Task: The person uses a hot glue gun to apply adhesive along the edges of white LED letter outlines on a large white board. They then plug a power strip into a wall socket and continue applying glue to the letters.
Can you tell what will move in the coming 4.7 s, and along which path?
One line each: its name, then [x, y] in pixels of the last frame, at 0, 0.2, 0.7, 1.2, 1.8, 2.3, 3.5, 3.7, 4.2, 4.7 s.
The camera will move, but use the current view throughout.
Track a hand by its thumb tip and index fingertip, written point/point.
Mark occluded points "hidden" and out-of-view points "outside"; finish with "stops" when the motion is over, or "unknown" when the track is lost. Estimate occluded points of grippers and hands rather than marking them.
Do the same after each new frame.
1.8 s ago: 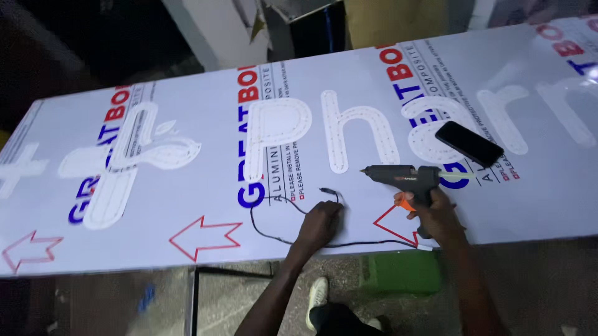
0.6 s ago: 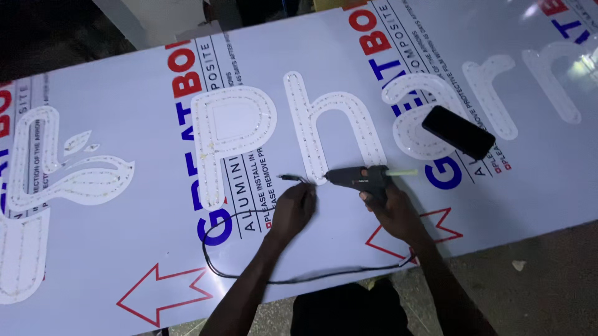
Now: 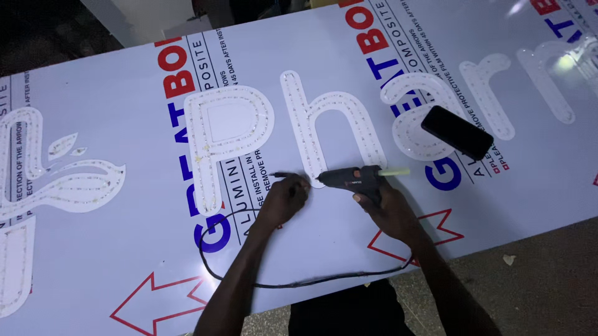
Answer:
black hot glue gun: [356, 179] [355, 179] [354, 179] [351, 175] [351, 140] [346, 142] [336, 138] [334, 131] [326, 124] [335, 114]
left hand: [304, 193]/[307, 188] [303, 190]/[306, 189] [303, 189]/[305, 185] [303, 187]/[305, 185] [295, 180]/[296, 166] [300, 181]/[299, 166] [302, 180]/[300, 172] stops
right hand: [355, 195]/[363, 192] [356, 198]/[362, 197] [359, 197]/[361, 199] [354, 192]/[360, 193] [345, 159]/[351, 159] [345, 152]/[349, 158] [328, 151]/[343, 156] [331, 145]/[341, 146] [323, 134]/[333, 140] [330, 124]/[336, 131]

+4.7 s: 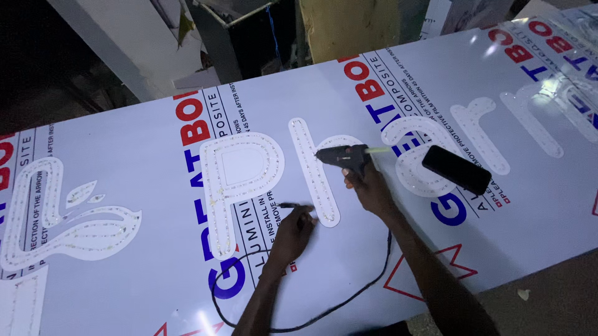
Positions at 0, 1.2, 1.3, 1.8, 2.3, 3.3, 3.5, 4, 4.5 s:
black hot glue gun: [346, 157] [343, 151] [343, 149] [338, 144] [327, 135] [325, 119] [320, 119] [317, 118] [329, 115]
right hand: [342, 167]/[347, 172] [338, 159]/[347, 165] [336, 159]/[346, 164] [334, 156]/[342, 160] [325, 146]/[329, 145] [323, 128]/[325, 123] [317, 128]/[319, 126] [313, 128]/[318, 122] [324, 124]/[330, 119]

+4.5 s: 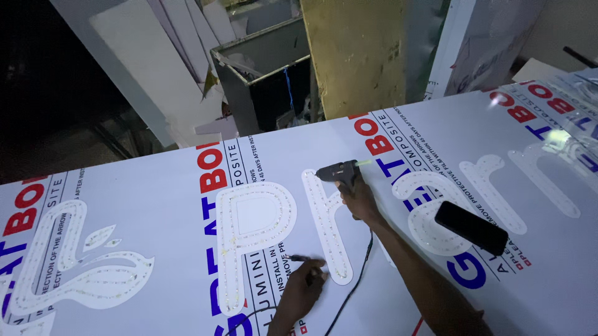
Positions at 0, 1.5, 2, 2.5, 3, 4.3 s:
black hot glue gun: [340, 173] [344, 178] [361, 197] [354, 199] [351, 198] [383, 193]
right hand: [336, 182]/[341, 176] [342, 188]/[346, 183] [361, 207]/[359, 199] [352, 210]/[353, 203] [350, 210]/[349, 208] [378, 203]/[380, 211]

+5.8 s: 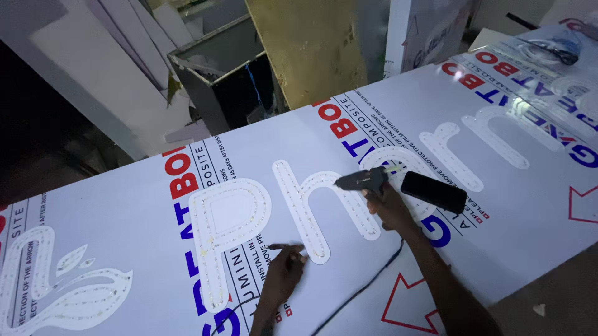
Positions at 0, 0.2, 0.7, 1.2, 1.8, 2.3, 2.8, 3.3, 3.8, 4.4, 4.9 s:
black hot glue gun: [364, 181] [373, 176] [377, 185] [376, 187] [388, 201] [397, 216] [407, 215] [416, 239] [412, 234] [412, 233] [404, 233]
right hand: [362, 191]/[367, 191] [371, 188]/[373, 178] [374, 196]/[378, 192] [371, 198]/[377, 193] [388, 212]/[388, 203] [394, 232]/[395, 230] [406, 228]/[406, 220] [418, 254]/[415, 249] [412, 249]/[413, 226] [410, 244]/[415, 247] [406, 247]/[408, 248]

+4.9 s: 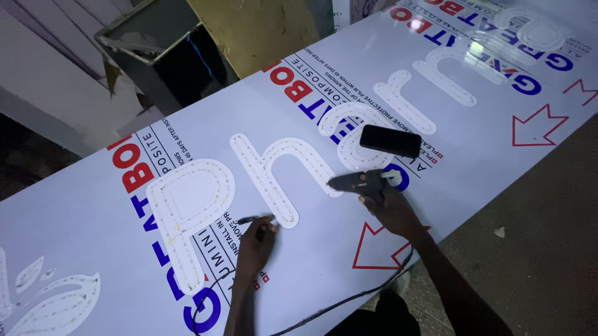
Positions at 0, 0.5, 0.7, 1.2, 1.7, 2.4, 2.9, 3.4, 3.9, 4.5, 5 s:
black hot glue gun: [361, 183] [346, 163] [346, 162] [382, 167] [505, 177] outside outside outside outside outside outside
left hand: [273, 231]/[273, 220] [273, 230]/[274, 220] [275, 227]/[273, 220] [256, 225]/[257, 216] [497, 255]/[495, 239] outside outside outside outside outside outside
right hand: [363, 196]/[365, 197] [343, 176]/[351, 174] [345, 172]/[349, 170] [384, 182]/[385, 174] [520, 194]/[496, 194] outside outside outside outside outside outside

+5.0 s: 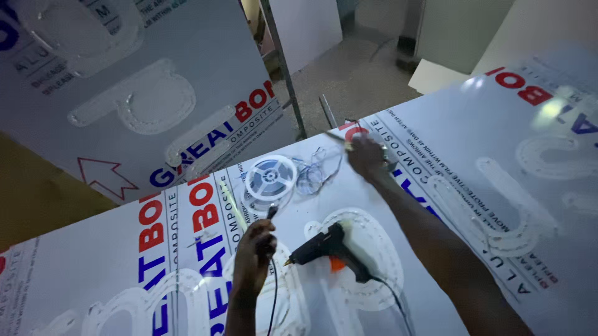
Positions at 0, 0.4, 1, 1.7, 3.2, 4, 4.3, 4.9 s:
black-handled scissors: [350, 145] [381, 155] [292, 250] outside outside outside outside outside
grey double-socket power strip: [385, 154] [375, 146] [274, 243] outside outside outside stops
left hand: [268, 233]/[269, 226] [293, 224]/[295, 217] [196, 289]/[198, 282] outside outside outside outside outside
right hand: [349, 145]/[354, 148] [366, 163]/[368, 134] [273, 263]/[280, 237] outside outside outside outside outside

